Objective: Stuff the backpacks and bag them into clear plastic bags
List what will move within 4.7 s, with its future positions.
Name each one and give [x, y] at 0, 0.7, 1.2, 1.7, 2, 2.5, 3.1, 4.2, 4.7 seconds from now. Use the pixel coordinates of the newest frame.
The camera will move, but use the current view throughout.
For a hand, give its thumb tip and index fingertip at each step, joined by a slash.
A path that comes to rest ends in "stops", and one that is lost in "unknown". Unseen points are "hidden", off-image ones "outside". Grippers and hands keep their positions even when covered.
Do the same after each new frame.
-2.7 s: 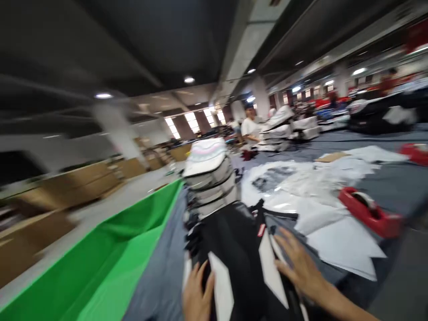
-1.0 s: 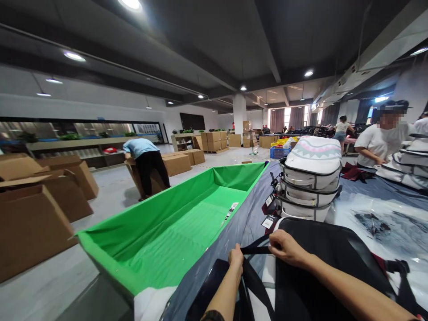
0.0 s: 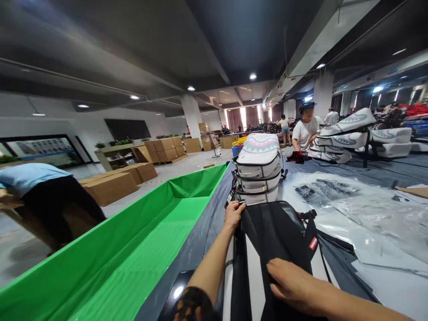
black and white backpack: [281, 267] [282, 258] [283, 259] [292, 282] [280, 269] [276, 268] [286, 303] [281, 273] [279, 273]
left hand: [248, 203]/[244, 210] [297, 221]/[299, 214] [299, 222]/[300, 222] [287, 218]/[289, 225] [303, 272]/[298, 292] [254, 214]/[249, 205] [257, 233]/[255, 229] [275, 234]/[270, 222] [268, 232]/[270, 232]

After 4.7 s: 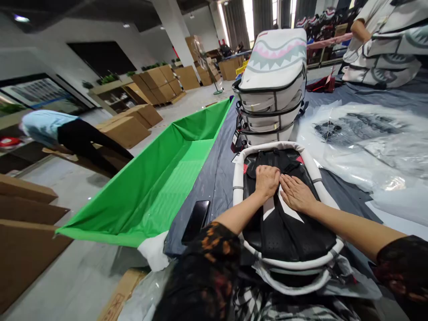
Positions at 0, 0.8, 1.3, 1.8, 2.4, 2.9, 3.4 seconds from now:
black and white backpack: [284, 205] [283, 205] [287, 217] [285, 214] [287, 207] [286, 208] [294, 223]
clear plastic bag: hidden hidden hidden hidden [375, 139] [395, 138] [349, 156]
left hand: [278, 173]/[280, 173] [289, 225]/[297, 209] [281, 219]/[275, 197] [290, 188]/[284, 172] [286, 192]/[283, 176] [286, 190]/[282, 176] [302, 183]/[299, 193]
right hand: [281, 192]/[278, 179] [289, 262]/[287, 261] [286, 226]/[278, 224] [293, 178]/[287, 172] [349, 146]/[349, 146] [352, 138]/[349, 138] [310, 193]/[306, 198]

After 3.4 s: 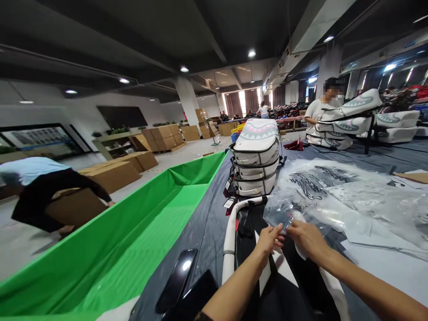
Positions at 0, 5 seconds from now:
clear plastic bag: [311, 198] [284, 262]
left hand: [282, 222]/[282, 234] outside
right hand: [291, 233]/[289, 238] [376, 307]/[371, 311]

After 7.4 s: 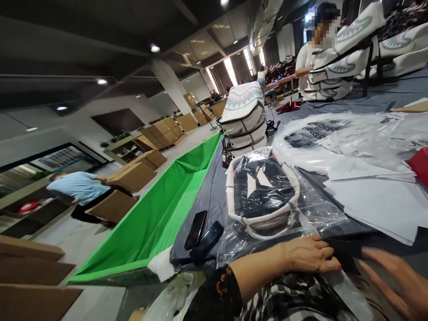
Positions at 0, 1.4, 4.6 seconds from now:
left hand: [331, 261]/[331, 261] [303, 189]/[300, 183] [213, 259]/[221, 258]

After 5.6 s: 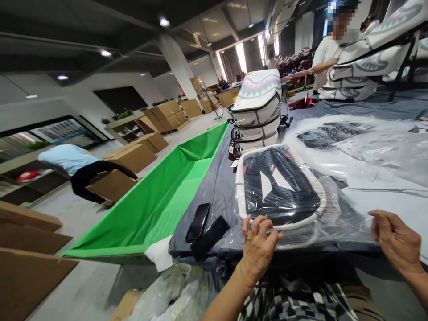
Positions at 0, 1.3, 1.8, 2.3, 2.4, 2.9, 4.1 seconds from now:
left hand: [279, 231]/[277, 235] [279, 223]/[269, 231] [277, 220]/[273, 232] [277, 220]/[275, 231] [277, 220]/[275, 231] [278, 221]/[276, 231] [259, 221]/[256, 230]
right hand: [373, 213]/[368, 214] outside unknown

